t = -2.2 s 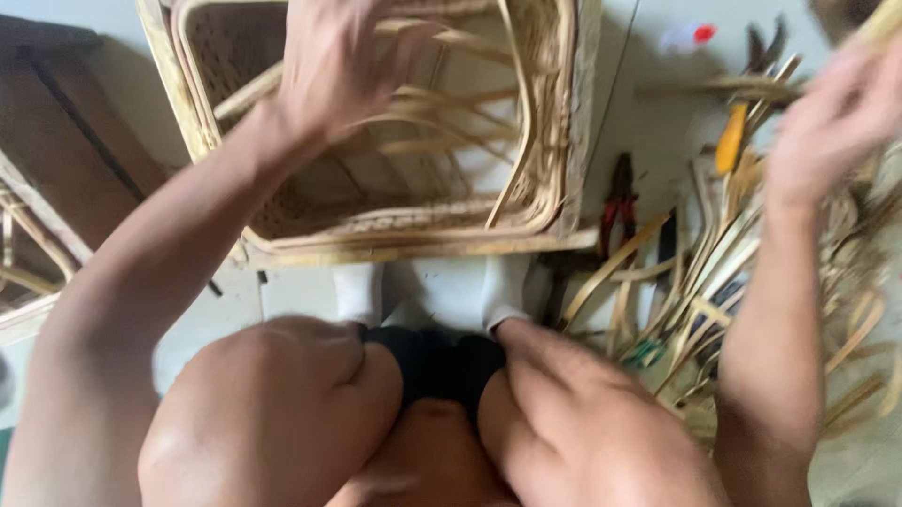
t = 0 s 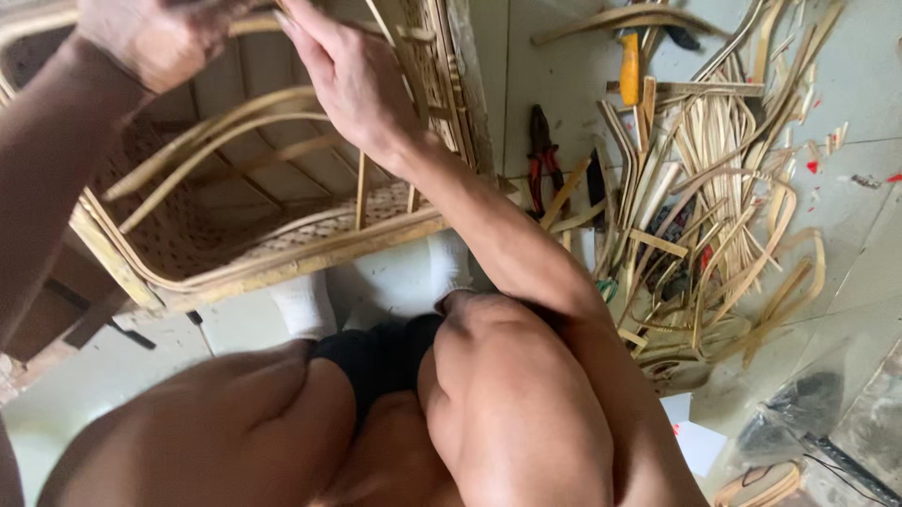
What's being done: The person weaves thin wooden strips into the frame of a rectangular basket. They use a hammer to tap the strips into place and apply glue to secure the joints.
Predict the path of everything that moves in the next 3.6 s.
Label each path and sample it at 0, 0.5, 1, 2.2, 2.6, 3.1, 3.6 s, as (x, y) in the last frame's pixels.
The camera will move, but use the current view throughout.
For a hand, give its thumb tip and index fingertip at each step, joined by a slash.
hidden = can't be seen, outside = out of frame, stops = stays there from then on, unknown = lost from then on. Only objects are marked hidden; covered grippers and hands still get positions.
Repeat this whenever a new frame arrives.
long wide bent bamboo strip: (261, 23) (219, 42) (226, 37) (203, 36) stops
right hand: (292, 18)/outside (559, 55)/(553, 53) (604, 136)/(608, 132) (645, 137)/(640, 140) (633, 109)/(649, 86) (603, 36)/(604, 12) outside

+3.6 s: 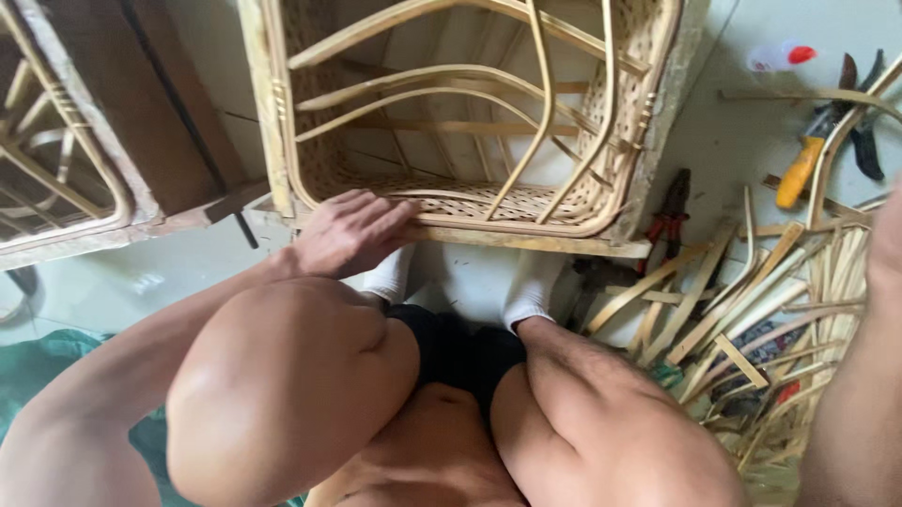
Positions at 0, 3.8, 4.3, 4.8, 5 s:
ball-peen hammer: (588, 292) outside outside outside outside
left hand: (422, 259)/(440, 207) outside outside (344, 222)/(323, 182) (322, 218)/(293, 176)
right hand: (857, 108)/(863, 97) outside outside outside outside

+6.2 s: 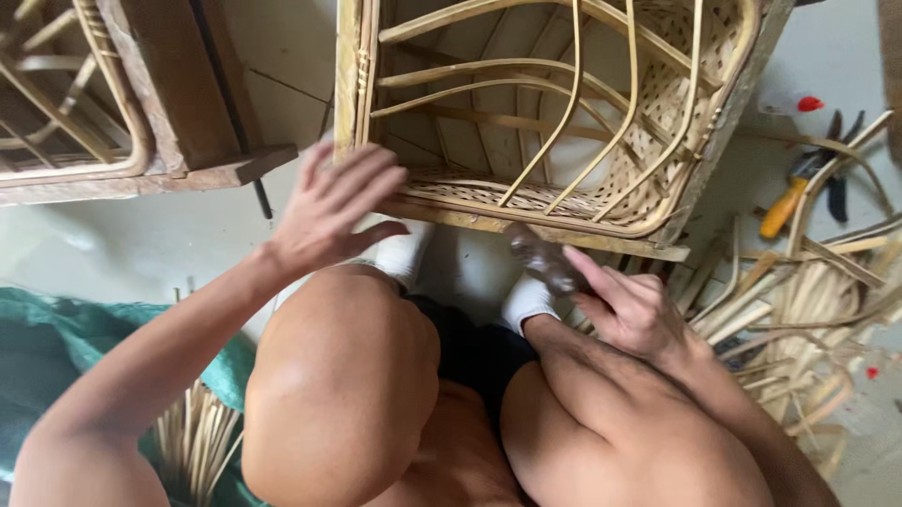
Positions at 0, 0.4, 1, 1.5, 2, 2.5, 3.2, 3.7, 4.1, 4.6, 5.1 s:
ball-peen hammer: (561, 273) (469, 165) (556, 183) (684, 348) (627, 328) (578, 307) stops
curved bamboo strip: hidden hidden hidden (816, 249) (816, 249) (763, 250) (739, 264) (742, 249) (754, 248) hidden hidden
straight flat bamboo slat: (839, 261) (839, 261) (839, 261) (839, 261) (839, 261) (839, 261) (839, 261) (839, 261) (839, 261) (839, 261) (839, 240)
left hand: (382, 213)/(395, 167) (369, 228)/(328, 150) (382, 222)/(359, 152) (389, 218)/(398, 175) (361, 208)/(371, 163) (358, 206)/(363, 158) (359, 198)/(365, 150) stops
right hand: (578, 291)/(577, 247) (467, 175)/(448, 190) (569, 212)/(557, 217) (629, 409)/(622, 376) (604, 401)/(603, 381) (741, 258)/(748, 261) (683, 298)/(680, 304) (693, 288)/(696, 291) (740, 278)/(736, 274) (714, 266)/(733, 268) (762, 260)/(762, 263)

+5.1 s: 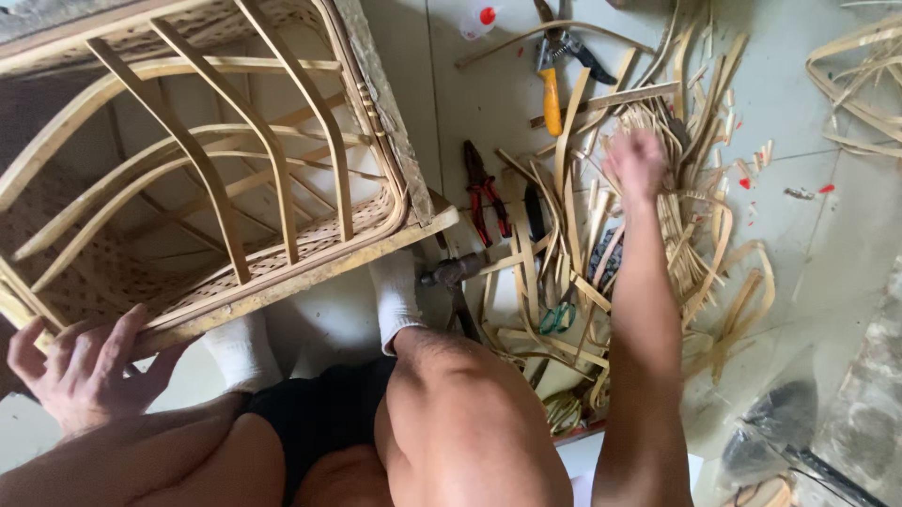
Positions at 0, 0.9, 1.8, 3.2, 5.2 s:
short bent bamboo rib: hidden hidden hidden (578, 174) (223, 168)
left hand: (172, 325)/(137, 295) (192, 329)/(159, 293) (189, 329)/(155, 294) (200, 322)/(159, 295) (87, 77)/(106, 49)
right hand: (620, 132)/(626, 133) (637, 85)/(639, 86) (632, 123)/(632, 100) (565, 180)/(570, 172) (79, 65)/(56, 46)

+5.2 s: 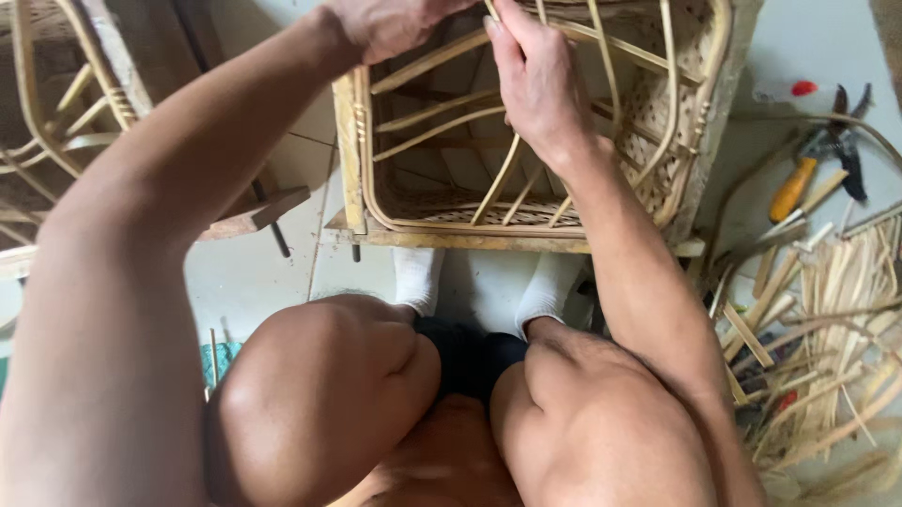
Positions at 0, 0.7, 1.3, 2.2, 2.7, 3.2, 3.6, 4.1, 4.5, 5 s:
ball-peen hammer: hidden hidden (604, 317) (712, 280) (440, 191) (442, 196) (569, 276) (583, 275) (569, 256) (635, 282)
short bent bamboo rib: (514, 141) (516, 106) stops
left hand: (442, 15)/(472, 2) (443, 59)/(479, 30) (401, 245)/(400, 215) (322, 175)/(322, 152) (308, 172)/(304, 147) (303, 168)/(307, 149) (312, 171)/(305, 145) (396, 237)/(425, 210) (386, 232)/(429, 216) (388, 231)/(434, 226)
right hand: (506, 22)/outside (448, 33)/(442, 34) (603, 349)/(610, 356) (720, 274)/(681, 284) (419, 179)/(432, 211) (420, 180)/(436, 212) (574, 267)/(561, 239) (594, 297)/(596, 269) (584, 284)/(587, 252) (624, 298)/(631, 274)

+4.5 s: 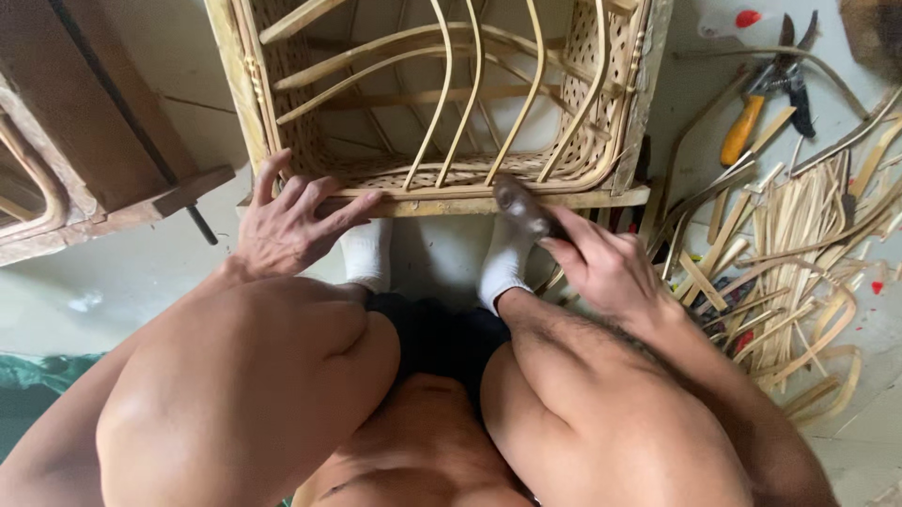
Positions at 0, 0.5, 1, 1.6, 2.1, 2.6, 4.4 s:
ball-peen hammer: (536, 218) (609, 234) (587, 291) (577, 273) (577, 273) (577, 273) hidden
pale bent bamboo rib: hidden hidden hidden (776, 196) (754, 192) (747, 195) outside
left hand: (336, 217)/(377, 193) (337, 217)/(383, 202) (359, 224)/(351, 159) (357, 217)/(354, 156) (354, 225)/(351, 170) (359, 234)/(340, 173) outside
right hand: (552, 243)/(550, 208) (595, 252)/(598, 226) (544, 410)/(530, 376) (748, 195)/(751, 190) (725, 213)/(746, 205) outside outside

